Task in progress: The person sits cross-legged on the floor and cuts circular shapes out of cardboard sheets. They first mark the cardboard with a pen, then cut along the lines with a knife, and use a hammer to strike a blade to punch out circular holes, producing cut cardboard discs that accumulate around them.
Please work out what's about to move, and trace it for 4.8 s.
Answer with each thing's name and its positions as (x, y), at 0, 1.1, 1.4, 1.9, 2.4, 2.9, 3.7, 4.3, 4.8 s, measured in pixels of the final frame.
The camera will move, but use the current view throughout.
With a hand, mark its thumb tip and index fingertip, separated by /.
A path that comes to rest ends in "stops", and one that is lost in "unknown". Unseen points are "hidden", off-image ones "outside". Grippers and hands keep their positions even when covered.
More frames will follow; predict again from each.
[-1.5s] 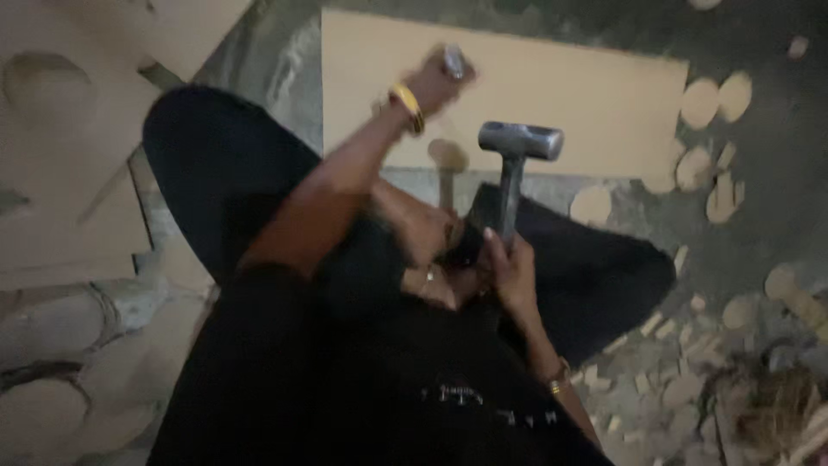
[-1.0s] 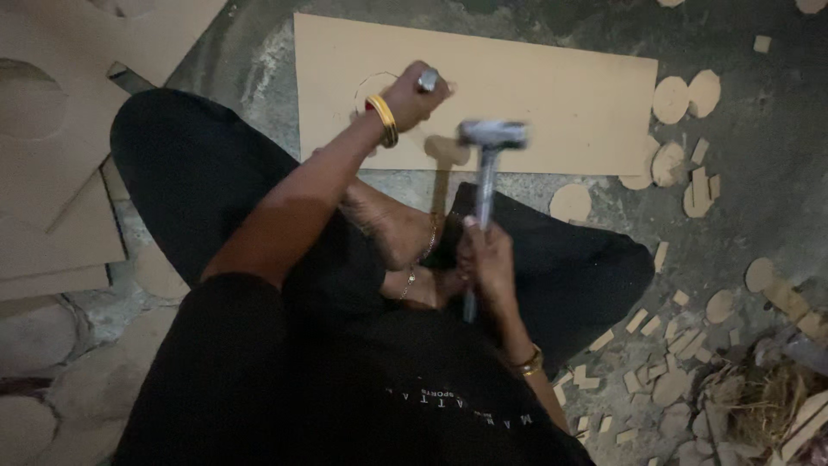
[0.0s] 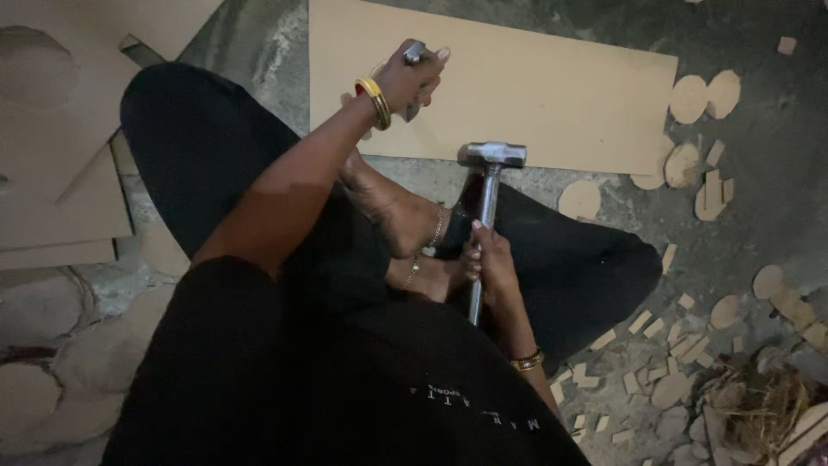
steel sledge hammer: (489, 201) (505, 195) (470, 178) (461, 189) (467, 198) (468, 207) (527, 125) (465, 157) (463, 196)
metal chisel: (413, 71) (402, 65) (274, 91) (296, 84) (317, 78) (337, 72) (393, 88) (407, 82) (368, 77)
left hand: (451, 53)/(429, 75) (425, 33)/(434, 57) (225, 33)/(251, 50) unknown
right hand: (476, 223)/(477, 243) (491, 240)/(495, 261) (461, 196)/(466, 207) (457, 202)/(446, 197) (457, 215)/(456, 220) (462, 227)/(451, 224) (492, 186)/(495, 194) (447, 209)/(459, 212) (450, 224)/(461, 230)

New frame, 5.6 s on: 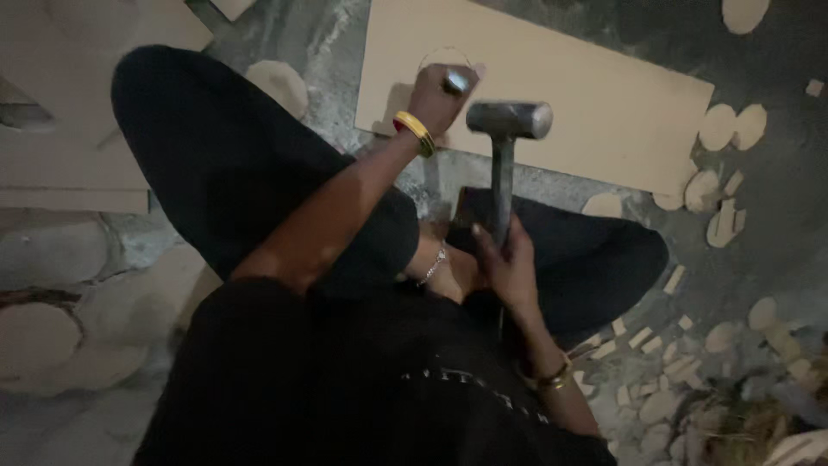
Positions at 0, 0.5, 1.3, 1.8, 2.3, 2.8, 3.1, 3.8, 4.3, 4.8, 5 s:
steel sledge hammer: (503, 171) (497, 201) (772, 295) (543, 181) (488, 187) (484, 184) (486, 181) (486, 181) (490, 161) (483, 174) (483, 172)
metal chisel: (453, 84) (421, 70) (470, 101) (447, 46) (435, 60) (434, 43) (399, 61) (361, 34) (302, 17) (415, 74) (419, 71)
long rectangular cardboard sheet: (533, 93) (533, 93) (533, 93) (533, 93) (533, 93) (533, 93) (533, 93) (534, 91) (502, 60) (492, 87) (492, 87)
round cardboard disc: hidden hidden hidden hidden (448, 83) (451, 82) (445, 88) (276, 91) stops
left hand: (480, 71)/(463, 92) (439, 28)/(422, 58) (495, 88)/(479, 108) (456, 60)/(453, 44) (437, 65)/(432, 41) (446, 52)/(435, 28) (444, 79)/(446, 54) (370, 39)/outside (302, 13)/outside (444, 50)/(439, 69) (445, 47)/(428, 53)
right hand: (479, 221)/(485, 212) (477, 226)/(487, 234) (597, 207)/(622, 201) (504, 214)/(509, 226) (471, 215)/(477, 223) (467, 211)/(472, 219) (467, 208)/(472, 216) (465, 204)/(474, 211) (468, 192)/(472, 197) (460, 195)/(464, 202) (460, 195)/(461, 201)

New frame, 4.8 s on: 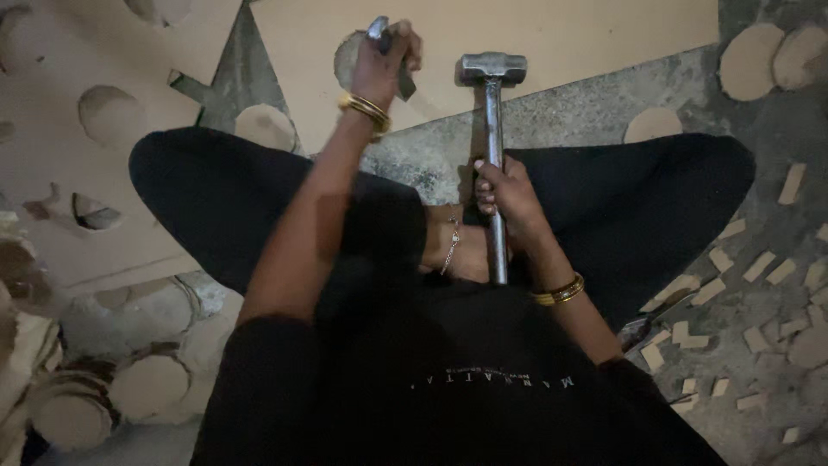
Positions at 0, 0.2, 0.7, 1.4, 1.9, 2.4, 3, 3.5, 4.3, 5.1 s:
steel sledge hammer: (494, 133) (494, 132) (491, 134) (556, 64) (559, 60) (518, 139) (515, 147) (514, 142) (602, 61) (521, 127)
metal chisel: (391, 58) (398, 52) (421, 47) (461, 57) (490, 53) (458, 15) outside outside outside (345, 94)
long rectangular cardboard sheet: (492, 32) (492, 32) (492, 32) (492, 32) (492, 32) (492, 32) (492, 32) (492, 32) (492, 32) (462, 12)
left hand: (407, 21)/(415, 42) (413, 16)/(402, 30) (449, 35)/(435, 49) (487, 45)/(477, 67) (504, 40)/(490, 60) outside outside outside outside (387, 122)/(380, 32)
right hand: (477, 164)/(483, 170) (475, 164)/(480, 170) (475, 168)/(478, 169) (536, 134)/(538, 139) (549, 159)/(562, 144) (506, 178)/(518, 189) (496, 190)/(506, 199) (498, 182)/(507, 192) (557, 138)/(566, 147) (502, 170)/(512, 183)

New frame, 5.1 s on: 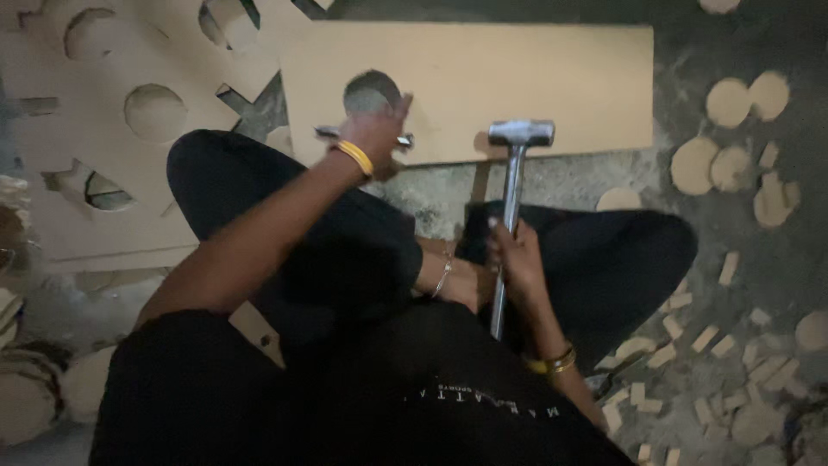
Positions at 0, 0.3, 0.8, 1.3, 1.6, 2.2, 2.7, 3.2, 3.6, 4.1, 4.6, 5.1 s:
steel sledge hammer: (512, 189) (514, 161) (471, 166) (470, 172) (470, 174) (470, 172) (471, 171) (470, 172) (639, 79) (493, 139) (476, 177) (476, 179)
metal chisel: (365, 137) (346, 112) (367, 77) (382, 83) (383, 79) (385, 76) (388, 75) (393, 74) (429, 74) (426, 70) (396, 59) (399, 61)
long rectangular cardboard sheet: (472, 93) (455, 79) (430, 102) stops
left hand: (396, 167)/(405, 94) (375, 155)/(408, 90) (368, 91)/(374, 86) (389, 83)/(386, 78) (388, 79)/(385, 70) (393, 76)/(391, 70) (392, 77)/(393, 69) (400, 80)/(404, 74) (434, 84)/(427, 69) (427, 81)/(421, 67) (399, 63)/(405, 56) (401, 62)/(406, 56)
right hand: (492, 222)/(499, 235) (495, 198)/(499, 206) (459, 198)/(463, 202) (456, 204)/(463, 207) (455, 205)/(461, 209) (454, 202)/(460, 207) (470, 187)/(465, 204) (471, 185)/(466, 200) (566, 126)/(564, 131) (479, 183)/(487, 185) (464, 206)/(470, 210) (465, 204)/(471, 208)

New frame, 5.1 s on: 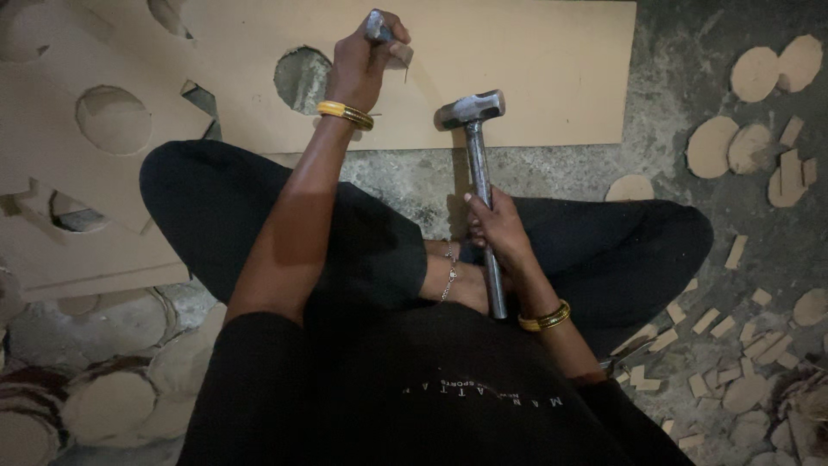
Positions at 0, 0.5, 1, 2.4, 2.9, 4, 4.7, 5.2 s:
steel sledge hammer: (479, 168) (672, 58) (496, 121) (505, 121) (505, 178) (502, 180) outside (515, 175)
metal chisel: (389, 40) (423, 29) (425, 26) (423, 4) (407, 17) (416, 16) (483, 26) (458, 11)
left hand: (391, 41)/(397, 35) (425, 43)/(424, 32) (424, 34)/(426, 15) (432, 18)/(432, 14) (415, 4)/(417, 4) (416, 4)/(415, 2) (462, 41)/(474, 47) (484, 11)/(469, 27)
right hand: (467, 197)/(473, 200) (568, 131)/(577, 118) (480, 171)/(492, 164) (489, 174)/(494, 181) (487, 212)/(497, 220) (485, 209)/(495, 220) (800, 98)/(785, 115) (494, 217)/(508, 232)

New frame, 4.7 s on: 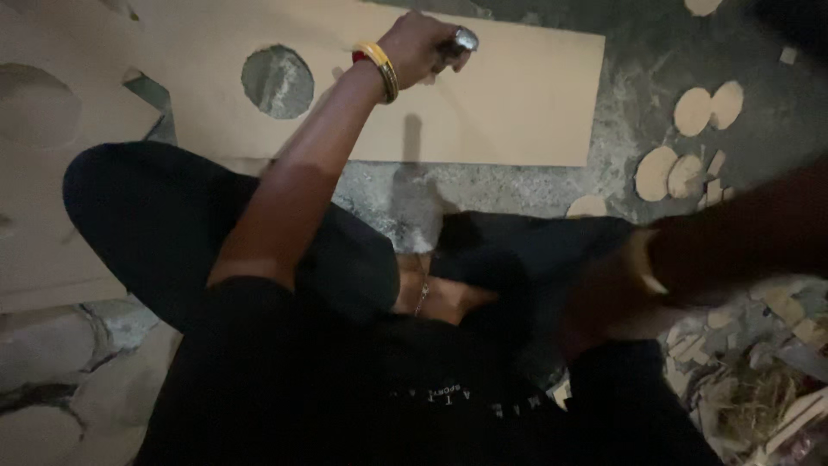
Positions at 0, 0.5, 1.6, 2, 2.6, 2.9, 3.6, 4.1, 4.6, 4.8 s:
steel sledge hammer: (796, 32) (483, 192) (730, 169) (476, 214) (478, 209) (480, 206) (483, 199) (483, 206) stops
metal chisel: (459, 44) (435, 24) (468, 67) (430, 64) (468, 82) (474, 87) (451, 66) (476, 104) (440, 74) (449, 76)
left hand: (438, 56)/(449, 63) (461, 28)/(444, 42) (493, 68)/(463, 77) (452, 4)/(427, 41) (495, 84)/(474, 82) (496, 94)/(474, 97) (487, 65)/(468, 66) (493, 110)/(463, 115) (482, 37)/(451, 67) (486, 74)/(457, 87)
right hand: (750, 162)/(735, 174) (462, 233)/(475, 247) (598, 156)/(613, 144) (460, 223)/(473, 243) (676, 203)/(659, 209) (558, 176)/(567, 172) (475, 217)/(477, 233) (677, 226)/(661, 224) (479, 220)/(475, 237) (476, 217)/(472, 234)

